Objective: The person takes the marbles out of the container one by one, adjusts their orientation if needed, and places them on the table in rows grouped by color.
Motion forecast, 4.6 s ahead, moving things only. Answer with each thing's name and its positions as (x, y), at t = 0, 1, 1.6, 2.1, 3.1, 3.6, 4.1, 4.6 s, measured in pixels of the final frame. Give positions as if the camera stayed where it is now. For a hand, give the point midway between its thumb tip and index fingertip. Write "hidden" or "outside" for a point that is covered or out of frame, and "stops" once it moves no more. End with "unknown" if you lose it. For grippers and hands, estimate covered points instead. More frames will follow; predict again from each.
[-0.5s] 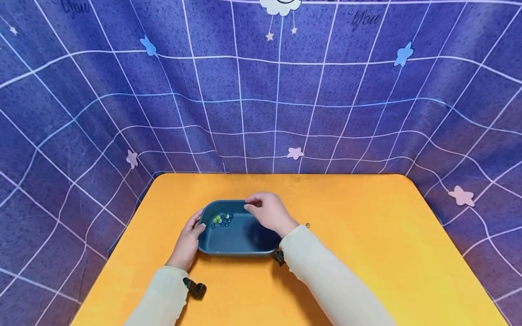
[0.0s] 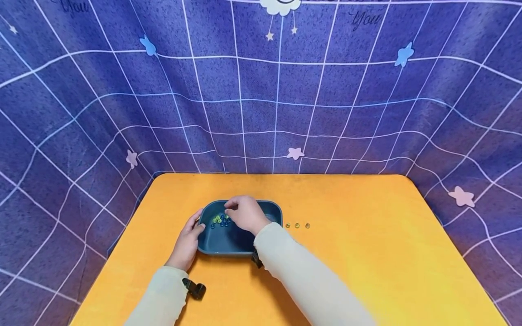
right hand: (219, 209) (219, 213) (220, 216) stops

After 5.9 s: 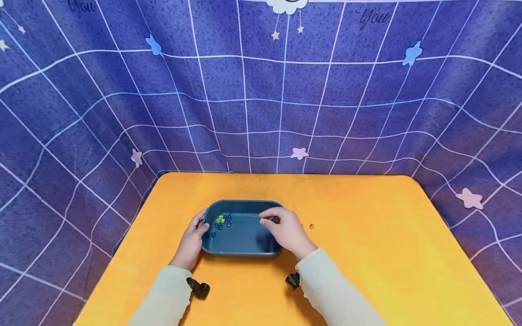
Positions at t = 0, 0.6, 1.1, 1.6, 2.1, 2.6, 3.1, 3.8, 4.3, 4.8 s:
clear marble with yellow-green swirl: (260, 217) (285, 219) (301, 219) (310, 217) (319, 221) (322, 223) stops
right hand: (254, 219) (280, 219) (295, 219) (305, 216) (314, 220) (316, 223) (317, 226) (316, 226) (310, 215) (272, 220)

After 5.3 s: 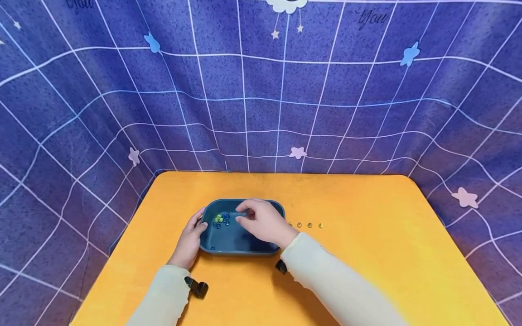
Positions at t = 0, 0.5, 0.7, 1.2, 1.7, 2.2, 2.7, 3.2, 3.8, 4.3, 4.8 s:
right hand: (230, 215) (214, 211) (213, 210) (212, 211) (214, 215) (213, 220) (214, 222) stops

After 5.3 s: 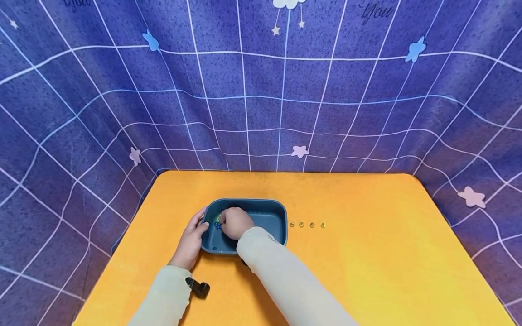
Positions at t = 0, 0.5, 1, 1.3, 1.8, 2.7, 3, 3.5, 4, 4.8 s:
yellow glass marble: (221, 220) (217, 220) (233, 218) (252, 216) (279, 217) (331, 214) (331, 216) (332, 221) stops
right hand: (216, 226) (212, 223) (227, 220) (245, 217) (274, 219) (325, 214) (325, 215) (325, 220) (327, 223) (327, 224)

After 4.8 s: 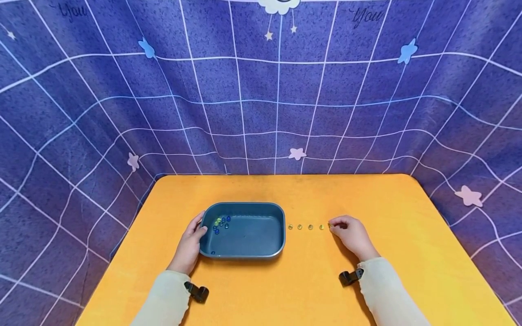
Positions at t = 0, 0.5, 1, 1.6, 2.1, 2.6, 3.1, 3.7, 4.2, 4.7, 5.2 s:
right hand: (325, 226) (326, 225) (327, 220) (298, 213) (262, 217) (232, 215) (215, 216) (211, 218) (212, 221) stops

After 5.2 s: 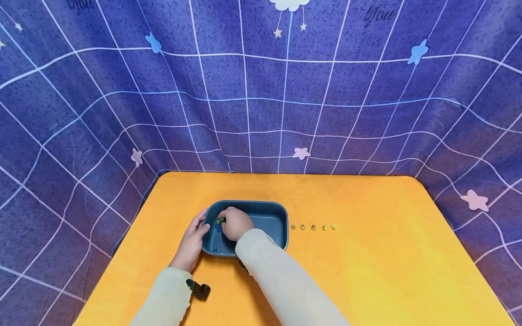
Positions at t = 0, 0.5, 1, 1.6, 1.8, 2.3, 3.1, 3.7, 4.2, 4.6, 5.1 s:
yellow glass marble: (221, 220) (221, 224) (221, 222) (224, 219) (231, 218) (246, 216) (276, 218) (303, 219) (326, 217) (342, 220) (347, 226)
right hand: (214, 221) (217, 226) (216, 223) (219, 220) (225, 220) (240, 217) (270, 219) (297, 220) (320, 218) (336, 221) (342, 225)

